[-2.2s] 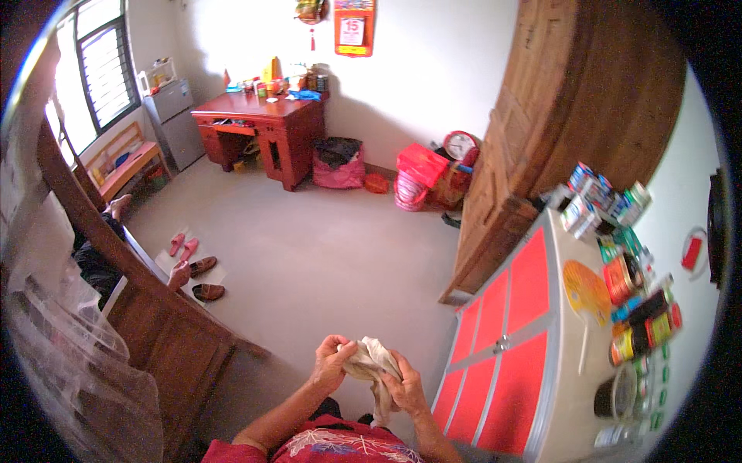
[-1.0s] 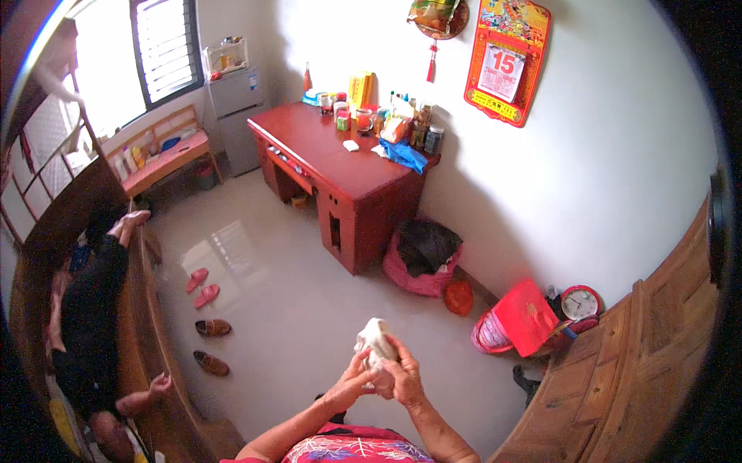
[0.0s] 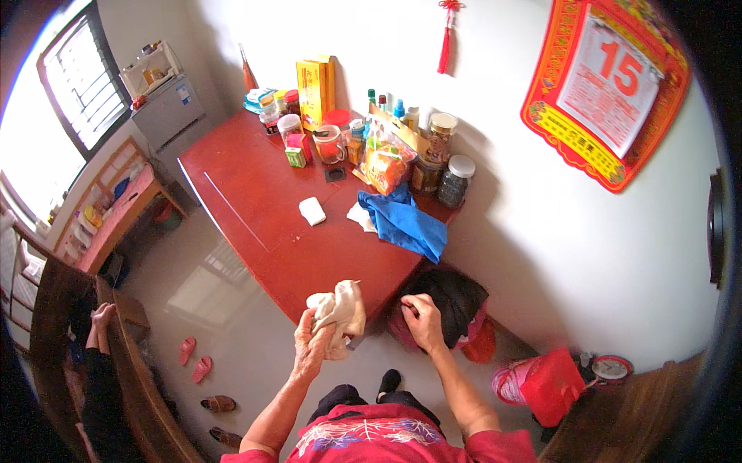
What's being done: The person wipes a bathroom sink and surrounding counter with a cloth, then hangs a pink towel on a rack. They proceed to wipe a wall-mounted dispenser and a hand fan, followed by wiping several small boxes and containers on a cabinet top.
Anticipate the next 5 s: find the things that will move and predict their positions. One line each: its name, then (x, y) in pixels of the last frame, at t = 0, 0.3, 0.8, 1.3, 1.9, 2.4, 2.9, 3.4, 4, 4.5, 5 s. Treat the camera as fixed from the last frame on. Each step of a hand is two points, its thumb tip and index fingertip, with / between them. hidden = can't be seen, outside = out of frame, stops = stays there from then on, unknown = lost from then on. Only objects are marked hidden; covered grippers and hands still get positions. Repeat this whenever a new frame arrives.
beige cleaning cloth: (340, 315) (325, 283) (337, 256) (333, 264) (333, 264) (333, 264) (333, 264) (333, 264) (333, 264) hidden hidden
blue cloth: (405, 222) (405, 222) (407, 219) (448, 237) (431, 227) (415, 216) (415, 216) (415, 216) (415, 216) (415, 216) hidden
large white paper tissue: (362, 216) (362, 216) (362, 216) (362, 216) (386, 222) (362, 209) (398, 184) (398, 221) (482, 334) outside outside
small white paper tissue: hidden hidden hidden hidden hidden hidden (369, 204) (341, 179) (371, 217) (371, 217) hidden
left hand: (334, 325)/(328, 310) (320, 283)/(312, 268) (344, 284)/(338, 256) (382, 234)/(387, 222) (369, 216)/(370, 215) (358, 190)/(358, 181) (373, 207)/(374, 196) (325, 161)/(331, 173) (383, 208)/(375, 184) outside outside
right hand: (404, 308)/(404, 300) (373, 243)/(377, 230) (432, 214)/(436, 210) (472, 235)/(475, 227) (447, 220)/(454, 211) (382, 202)/(383, 195) (417, 179)/(412, 173) (423, 196)/(420, 199) (508, 345)/(507, 326) outside outside

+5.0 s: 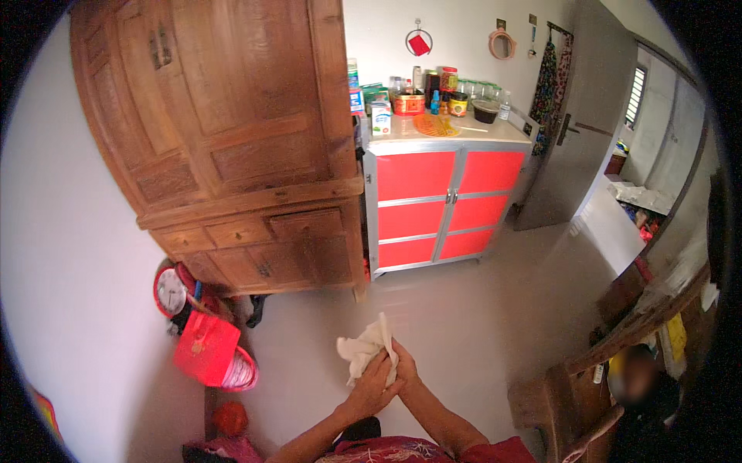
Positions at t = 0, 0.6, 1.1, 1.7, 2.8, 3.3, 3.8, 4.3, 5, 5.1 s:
large white paper tissue: (366, 350) (470, 255) (502, 217) (530, 183) (416, 143) (425, 140) (410, 131) (449, 135) (435, 157) (438, 160)
orange hand fan: (436, 125) (436, 125) (436, 125) (432, 133) (435, 142) (437, 138) stops
left hand: (401, 380)/(393, 355) (471, 280)/(473, 279) (487, 160)/(485, 150) (488, 155)/(482, 143) (449, 163)/(441, 164) (442, 158)/(436, 156) (441, 155)/(436, 154) (440, 154)/(435, 152) (415, 146)/(436, 147) (421, 147)/(435, 151)
right hand: (393, 338)/(371, 338) (474, 261)/(467, 266) (513, 213)/(504, 218) (537, 182)/(533, 187) (422, 147)/(415, 136) (428, 145)/(422, 135) (415, 135)/(414, 124) (449, 142)/(448, 133) (445, 170)/(434, 164) (451, 172)/(440, 169)

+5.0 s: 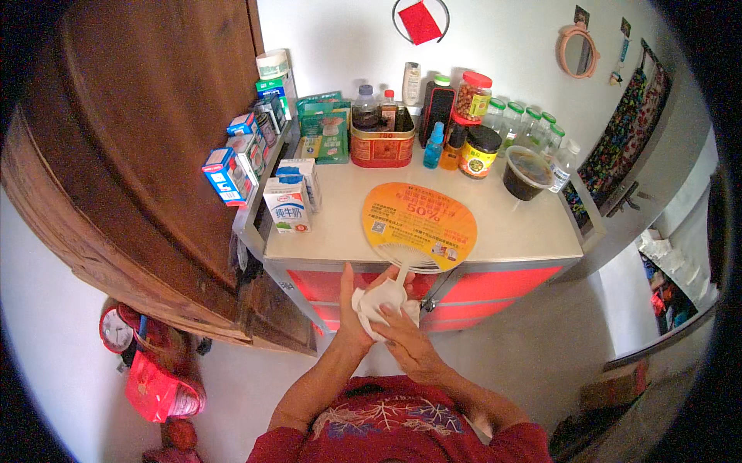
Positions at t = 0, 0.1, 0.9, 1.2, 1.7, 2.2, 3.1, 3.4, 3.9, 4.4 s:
large white paper tissue: (383, 308) (382, 321) (410, 197) (456, 214) (545, 213) (452, 203) (410, 202) (462, 210) (436, 257) (401, 209)
orange hand fan: (419, 226) (417, 227) (409, 232) (450, 241) (449, 228) (445, 231) (448, 233) (444, 231) (447, 227) (449, 226)
left hand: (353, 267)/(398, 267) (366, 270)/(398, 270) (396, 303)/(390, 273) (419, 308)/(417, 277) (401, 302)/(421, 261) (402, 302)/(421, 267) (402, 300)/(419, 264) (402, 298)/(418, 261) (398, 291)/(396, 266) (417, 286)/(422, 292)
right hand: (391, 340)/(374, 325) (398, 352)/(380, 341) (416, 207)/(417, 189) (466, 230)/(462, 211) (551, 228)/(548, 215) (452, 214)/(456, 192) (412, 212)/(415, 189) (467, 223)/(473, 201) (449, 257)/(438, 241) (409, 229)/(396, 210)

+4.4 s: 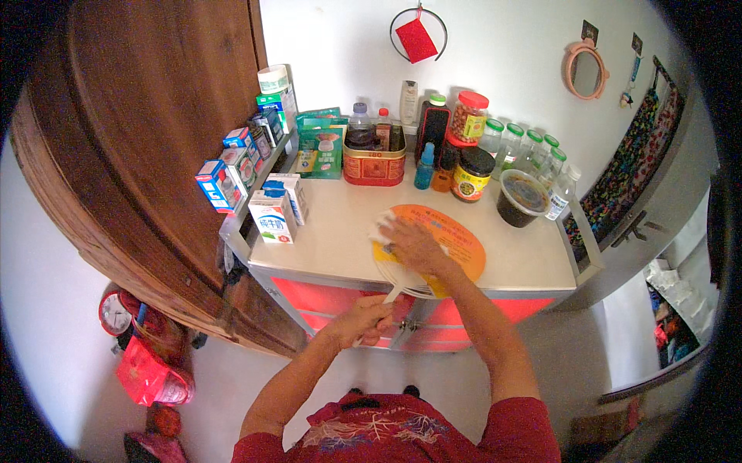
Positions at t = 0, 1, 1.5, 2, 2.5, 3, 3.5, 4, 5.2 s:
large white paper tissue: (386, 228) (411, 294) (409, 316) (461, 364) (428, 339) (384, 330) (317, 386) (141, 349) (213, 368)
orange hand fan: (429, 249) (418, 231) (382, 246) (336, 227) (348, 255) (307, 311) (168, 390) (152, 378) (125, 390)
left hand: (391, 306)/(395, 312) (401, 317)/(402, 293) (402, 291)/(410, 294) (388, 282)/(392, 277) (397, 294)/(398, 279) (368, 332)/(371, 316) (218, 389)/(226, 381) (216, 400)/(222, 405) (167, 415)/(170, 414)
right hand: (392, 248)/(381, 229) (407, 290)/(410, 284) (400, 322)/(413, 307) (453, 359)/(464, 341) (426, 352)/(431, 323) (391, 350)/(385, 318) (319, 388)/(301, 365) (161, 356)/(137, 344) (211, 368)/(213, 366)

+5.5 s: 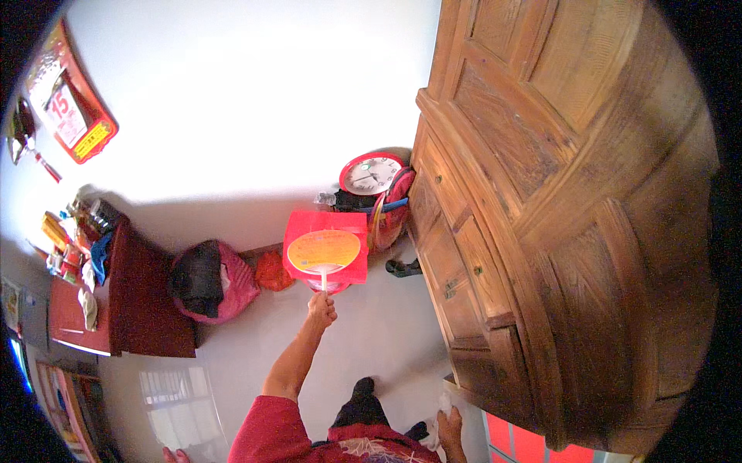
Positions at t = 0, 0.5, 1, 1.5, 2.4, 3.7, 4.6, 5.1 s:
large white paper tissue: (442, 411) (437, 419) (428, 442) outside outside hidden hidden hidden
orange hand fan: (323, 251) (306, 221) (316, 222) stops
left hand: (325, 291)/(329, 292) (309, 262)/(301, 269) (364, 363)/(359, 365) outside/(489, 457) outside unknown
right hand: (440, 413)/(444, 409) (434, 420)/(441, 416) (435, 426)/(447, 420) outside outside unknown

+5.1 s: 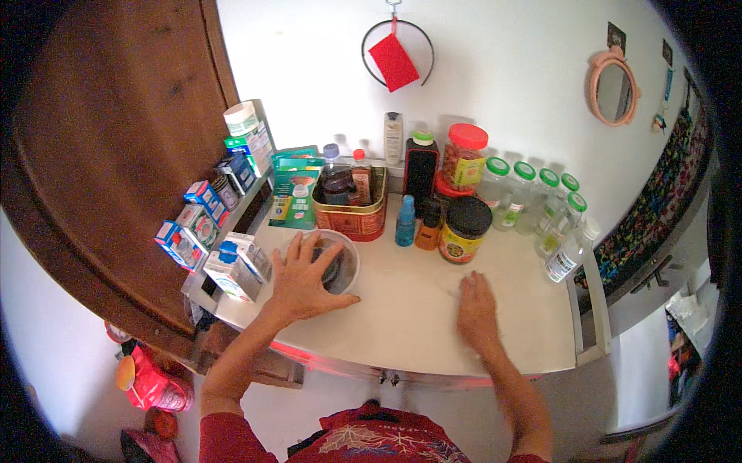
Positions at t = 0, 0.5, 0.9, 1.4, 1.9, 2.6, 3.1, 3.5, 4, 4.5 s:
large white paper tissue: (486, 310) (440, 305) (505, 316) (536, 348) (441, 311) (308, 247) (315, 320) (384, 298) (270, 299) (317, 356)
round plastic tub with dark contents: (326, 265) (313, 270) (351, 284) (511, 292) (533, 273) stops
white and blue milk carton: (232, 275) (232, 275) (232, 275) (232, 275) (232, 275) (238, 276) (235, 280) (275, 302) (327, 342) (299, 316)
left hand: (351, 302)/(337, 244) (293, 292)/(260, 257) (340, 306)/(327, 273) (509, 306)/(486, 278) (490, 300)/(473, 269) (264, 291)/(214, 277) (261, 293)/(218, 279) (304, 317)/(260, 289) (348, 353)/(306, 315) (325, 343)/(278, 301)
right hand: (466, 301)/(465, 282) (455, 320)/(452, 303) (507, 333)/(507, 315) (544, 364)/(546, 347) (460, 356)/(453, 338) (324, 258)/(310, 245) (333, 337)/(317, 322) (384, 313)/(386, 304) (288, 300)/(281, 291) (335, 363)/(323, 351)

